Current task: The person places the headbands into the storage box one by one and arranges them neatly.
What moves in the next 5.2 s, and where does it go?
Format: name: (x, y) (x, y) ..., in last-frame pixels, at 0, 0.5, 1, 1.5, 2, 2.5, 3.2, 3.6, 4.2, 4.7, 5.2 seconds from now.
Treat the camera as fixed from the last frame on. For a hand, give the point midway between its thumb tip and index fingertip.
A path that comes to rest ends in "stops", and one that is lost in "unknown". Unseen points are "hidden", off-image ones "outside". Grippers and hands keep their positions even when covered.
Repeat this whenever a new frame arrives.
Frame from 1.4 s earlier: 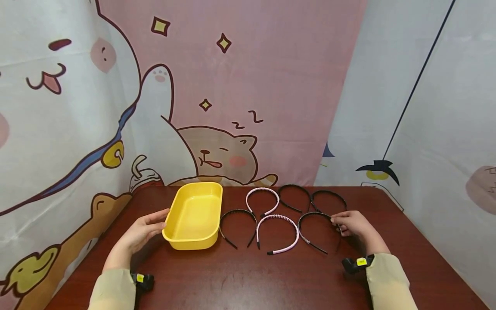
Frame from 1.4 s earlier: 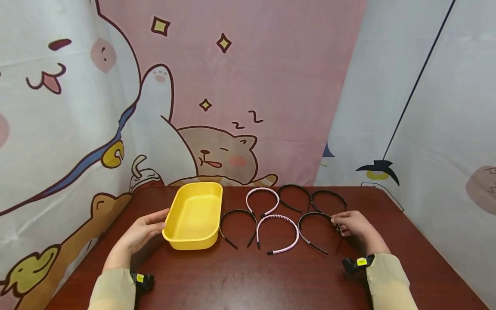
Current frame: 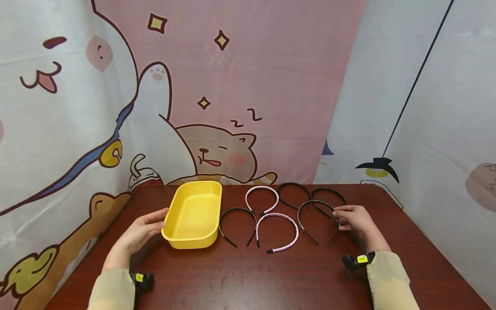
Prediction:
black toothed headband: (319, 220) (317, 217) (314, 213) (308, 211) (302, 210) (295, 210) (279, 207) (270, 204) (260, 200) (248, 197) (240, 193)
right hand: (340, 212) (339, 209) (337, 205) (330, 202) (325, 202) (317, 200) (300, 197) (292, 193) (282, 190) (269, 187) (261, 183)

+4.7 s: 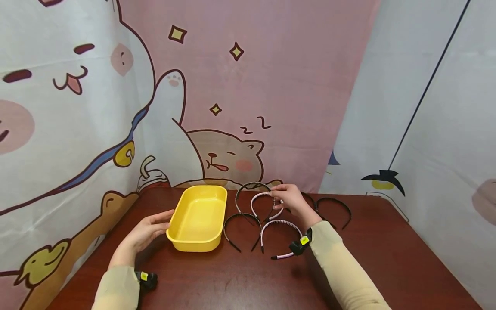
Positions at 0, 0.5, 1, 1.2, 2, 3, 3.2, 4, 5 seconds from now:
black toothed headband: (254, 201) (247, 198) (239, 195) (235, 194) (226, 196) (209, 200) (206, 202) (202, 207) (200, 213)
right hand: (276, 193) (268, 189) (260, 186) (256, 185) (246, 186) (229, 190) (226, 192) (221, 197) (216, 202)

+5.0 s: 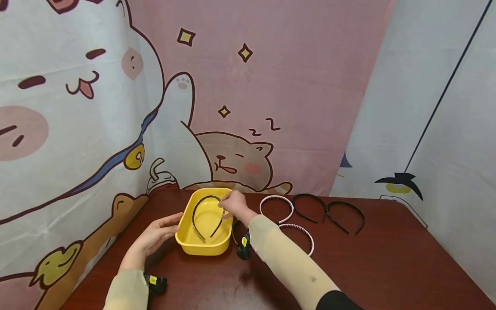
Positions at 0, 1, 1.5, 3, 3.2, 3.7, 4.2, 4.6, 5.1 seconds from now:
black toothed headband: (208, 215) (210, 226) stops
right hand: (225, 205) (233, 200) (270, 204) (316, 235) (315, 237) (313, 238) (315, 237) (315, 236) (317, 232)

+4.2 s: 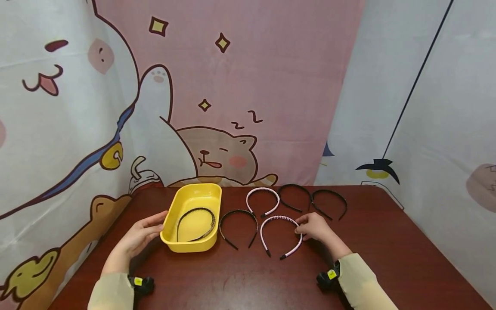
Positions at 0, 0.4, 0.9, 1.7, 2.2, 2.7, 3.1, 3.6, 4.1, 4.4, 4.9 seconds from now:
pink toothed headband: (281, 235) (282, 235) (284, 236) (284, 236) (284, 233) (286, 225) (284, 217) (281, 211) (275, 208) (270, 207) (260, 204)
right hand: (301, 228) (301, 227) (303, 223) (303, 224) (304, 222) (306, 214) (305, 205) (302, 200) (296, 197) (291, 197) (281, 194)

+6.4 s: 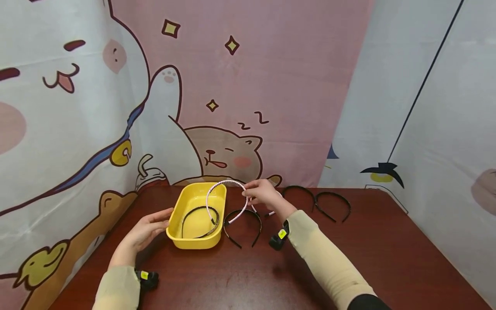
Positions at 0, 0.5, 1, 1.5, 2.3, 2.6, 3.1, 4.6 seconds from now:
pink toothed headband: (227, 201) (218, 194) (209, 194) (203, 196) (196, 205) (195, 208) (195, 212) (201, 221)
right hand: (248, 192) (240, 186) (231, 186) (225, 187) (217, 196) (215, 198) (214, 201) (236, 192)

